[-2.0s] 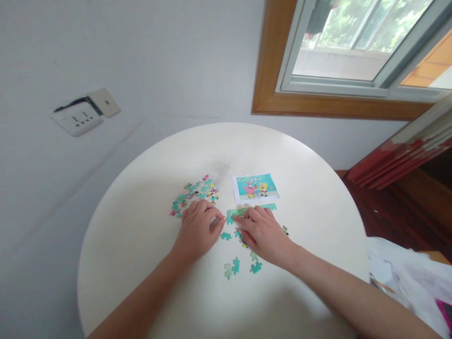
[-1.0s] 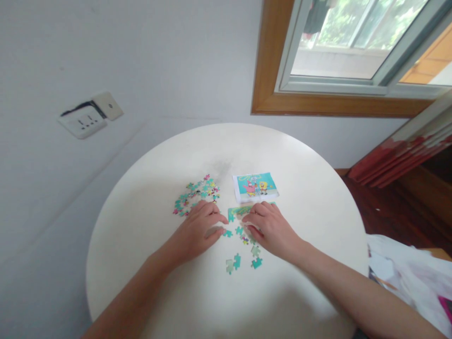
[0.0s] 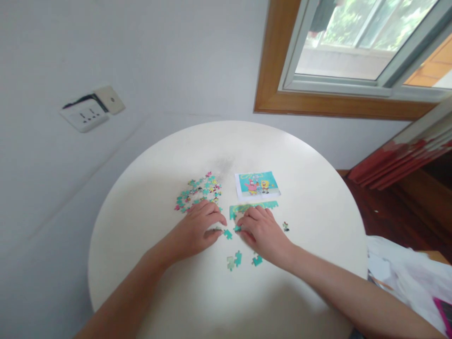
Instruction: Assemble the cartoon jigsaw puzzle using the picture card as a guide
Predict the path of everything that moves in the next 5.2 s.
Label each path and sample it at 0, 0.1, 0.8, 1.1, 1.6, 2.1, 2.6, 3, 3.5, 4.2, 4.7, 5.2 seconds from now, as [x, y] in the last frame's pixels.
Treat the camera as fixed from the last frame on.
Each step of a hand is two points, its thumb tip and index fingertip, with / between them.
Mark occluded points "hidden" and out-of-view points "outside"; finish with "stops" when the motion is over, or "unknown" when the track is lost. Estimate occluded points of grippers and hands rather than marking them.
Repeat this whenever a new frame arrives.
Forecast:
teal jigsaw piece: [238, 258] [238, 258] [238, 258] [238, 258] [238, 258] [242, 256] [243, 229] [240, 229] [227, 222] [233, 222] stops
left hand: [218, 230]/[224, 226] [219, 230]/[224, 228] [221, 233]/[226, 230] [223, 234]/[228, 231] [223, 233]/[228, 231] [220, 231]/[227, 232] [228, 232]/[234, 230] [236, 227]/[236, 229] [223, 218]/[222, 221] [226, 216]/[224, 219] [224, 217]/[230, 217] [222, 218]/[230, 216]
right hand: [240, 233]/[238, 228] [238, 233]/[240, 227] [242, 231]/[243, 227] [245, 230]/[244, 227] [240, 267]/[238, 251] [245, 263]/[243, 253] [244, 232]/[243, 229] [235, 237]/[246, 234] [239, 238]/[237, 234] [241, 238]/[234, 231] [239, 239]/[235, 226] [242, 235]/[234, 228]

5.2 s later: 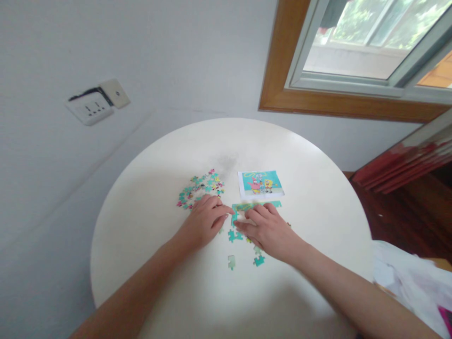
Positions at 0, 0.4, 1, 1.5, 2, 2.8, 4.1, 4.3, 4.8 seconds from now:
teal jigsaw piece: [239, 236] [239, 236] [239, 236] [239, 236] [239, 236] [240, 236] [242, 251] stops
left hand: [224, 216]/[232, 214] [224, 216]/[232, 216] [223, 216]/[232, 214] [224, 216]/[230, 215] [224, 216]/[230, 215] [228, 239]/[230, 229] [234, 238]/[237, 232] [238, 237]/[239, 231] [234, 237]/[233, 232]
right hand: [244, 234]/[236, 227] [246, 232]/[237, 227] [275, 204]/[265, 200] [285, 243]/[279, 245] [286, 243]/[283, 238] [243, 239]/[239, 234] [246, 241]/[244, 240] [250, 239]/[246, 229] [253, 242]/[248, 239]

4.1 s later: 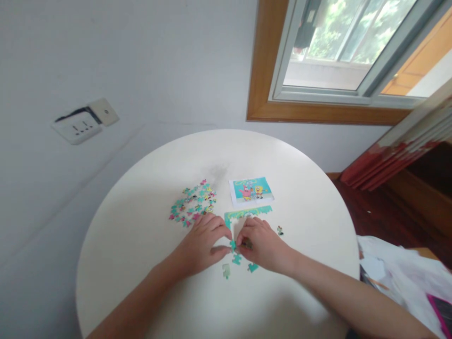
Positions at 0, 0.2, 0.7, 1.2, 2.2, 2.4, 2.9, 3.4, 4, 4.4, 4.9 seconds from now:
teal jigsaw piece: [233, 245] [233, 243] [233, 241] [233, 241] [261, 212] [276, 210] [272, 210] [272, 215] stops
left hand: [228, 247]/[230, 240] [232, 246]/[232, 239] [228, 246]/[227, 241] [223, 237]/[224, 237] [220, 234]/[222, 236] [221, 235]/[223, 236] [220, 234]/[223, 236] [220, 233]/[222, 236] [220, 234]/[222, 237] [219, 232]/[223, 232] [224, 231]/[227, 213]
right hand: [240, 249]/[238, 248] [243, 246]/[239, 236] [246, 249]/[241, 246] [245, 244]/[239, 239] [260, 219]/[257, 215] [278, 208]/[278, 209] [273, 209]/[272, 209] [274, 218]/[274, 213] [276, 217]/[275, 212] [281, 214]/[273, 213] [283, 211]/[274, 207]

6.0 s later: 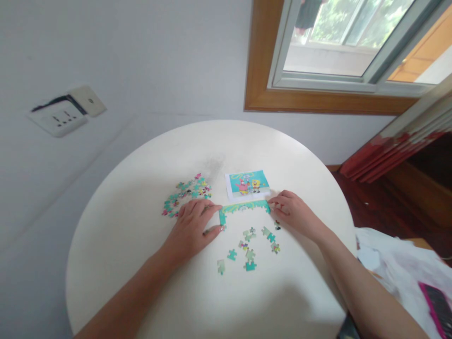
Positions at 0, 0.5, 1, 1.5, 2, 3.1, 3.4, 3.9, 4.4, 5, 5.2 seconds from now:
teal jigsaw piece: [232, 254] [232, 254] [232, 254] [232, 254] [232, 254] [233, 253] [231, 258] [270, 209] [273, 214] stops
right hand: [277, 209]/[268, 204] [276, 210]/[267, 204] [282, 209]/[272, 201] [283, 212]/[277, 212] [279, 237]/[273, 242] [234, 258]/[234, 251] [236, 259]/[231, 261] [276, 209]/[271, 208] [280, 212]/[273, 212] stops

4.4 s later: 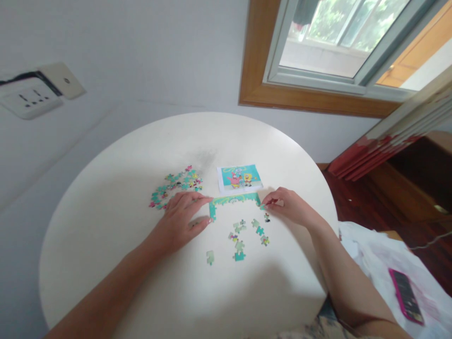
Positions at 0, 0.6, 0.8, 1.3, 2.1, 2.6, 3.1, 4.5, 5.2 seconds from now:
right hand: [270, 206]/[263, 206] [269, 203]/[263, 203] [269, 204]/[263, 206] [272, 205]/[271, 206] [269, 206]/[263, 206] [268, 205]/[259, 206] [268, 210]/[263, 207] [267, 216]/[260, 217] [246, 260]/[238, 259]

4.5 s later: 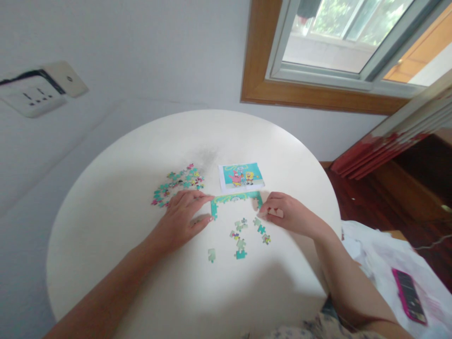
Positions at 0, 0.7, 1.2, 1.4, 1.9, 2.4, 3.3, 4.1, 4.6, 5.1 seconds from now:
teal jigsaw piece: [240, 254] [240, 256] [242, 258] [241, 245] [257, 206] [270, 198] [271, 194] [265, 207] [276, 211] hidden
right hand: [268, 215]/[261, 216] [247, 259]/[239, 257] [245, 262]/[244, 267] [243, 248]/[237, 245] [263, 208]/[254, 205] [273, 195]/[273, 194] [271, 200]/[277, 195] [269, 206]/[260, 205] [278, 208]/[270, 209] [271, 219]/[266, 223]

